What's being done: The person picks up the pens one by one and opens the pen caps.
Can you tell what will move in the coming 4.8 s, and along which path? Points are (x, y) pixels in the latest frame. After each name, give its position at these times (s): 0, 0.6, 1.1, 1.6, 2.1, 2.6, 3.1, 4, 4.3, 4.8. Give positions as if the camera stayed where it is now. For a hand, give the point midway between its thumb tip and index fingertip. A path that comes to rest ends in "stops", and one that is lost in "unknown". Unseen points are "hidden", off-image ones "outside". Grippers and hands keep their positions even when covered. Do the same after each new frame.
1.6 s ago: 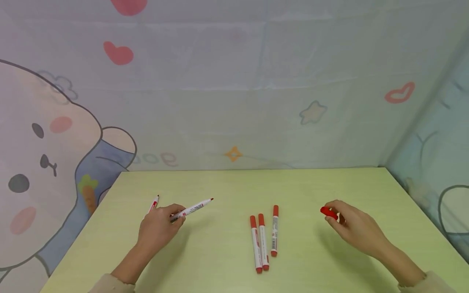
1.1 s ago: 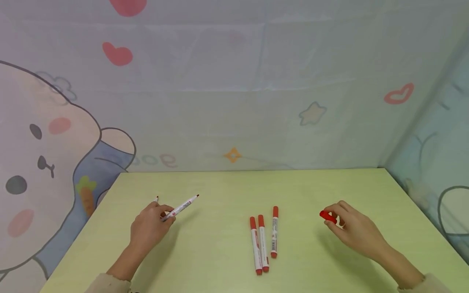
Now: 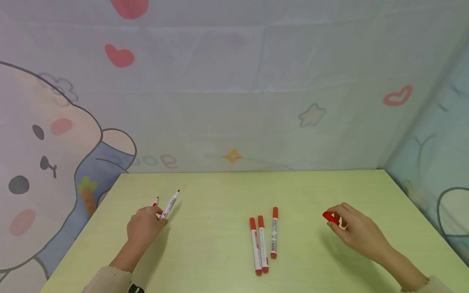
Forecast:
white marker with red end: (167, 210) (163, 213) (160, 213) stops
red marker cap: (331, 217) (331, 219) (332, 220) (338, 216) (343, 216) (357, 207) (366, 210) (365, 214) (363, 213) (358, 211)
left hand: (167, 214) (163, 218) (160, 218) (158, 216) (158, 217) (159, 217) (158, 216) stops
right hand: (321, 216) (320, 217) (321, 218) (327, 213) (332, 212) (345, 205) (354, 207) (355, 211) (353, 211) (349, 210)

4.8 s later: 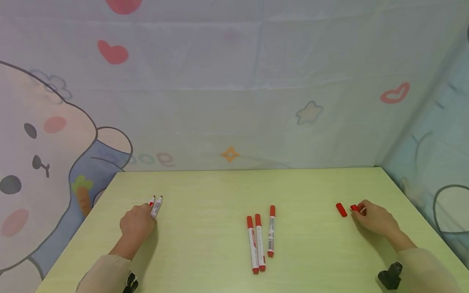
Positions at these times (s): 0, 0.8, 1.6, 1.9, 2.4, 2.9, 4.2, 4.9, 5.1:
left hand: (152, 214) (155, 214) (155, 213) (154, 210) (154, 206) (161, 203) (200, 203) (221, 211) (227, 215)
right hand: (346, 208) (342, 206) (343, 204) (344, 203) (346, 201) (344, 197) (320, 193) (302, 198) (297, 200)

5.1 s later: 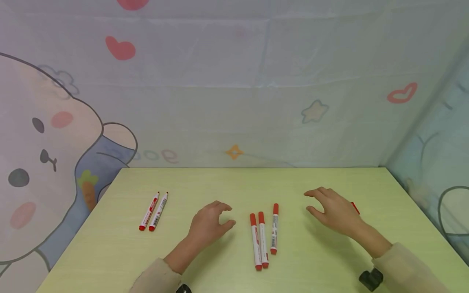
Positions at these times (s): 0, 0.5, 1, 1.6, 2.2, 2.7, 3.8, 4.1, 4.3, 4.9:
white marker with red end: (256, 247) (256, 247) (256, 247) (256, 246) (246, 242) (242, 236) (233, 221) (235, 221) (240, 220) (246, 222)
red marker cap: (253, 219) (253, 219) (253, 219) (253, 219) (254, 217) (255, 217) (256, 215) (260, 216) (265, 218) (271, 220)
left hand: (231, 212) (241, 219) (249, 227) (253, 237) (245, 236) (238, 233) (233, 217) (235, 217) (238, 217) (243, 218)
right hand: (301, 199) (295, 201) (288, 206) (284, 209) (282, 210) (278, 212) (271, 213) (268, 214) (266, 215) (264, 218)

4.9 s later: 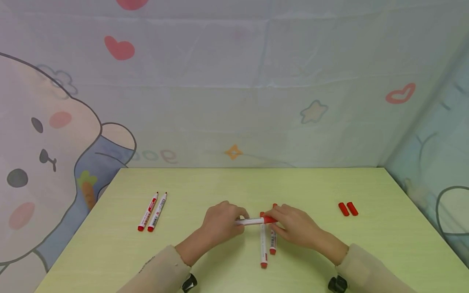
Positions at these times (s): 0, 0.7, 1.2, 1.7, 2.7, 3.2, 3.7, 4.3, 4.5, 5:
red marker cap: (270, 220) (272, 217) (272, 216) (273, 216) (276, 214) (277, 213) (274, 217) stops
right hand: (263, 218) (267, 215) (266, 215) (267, 215) stops

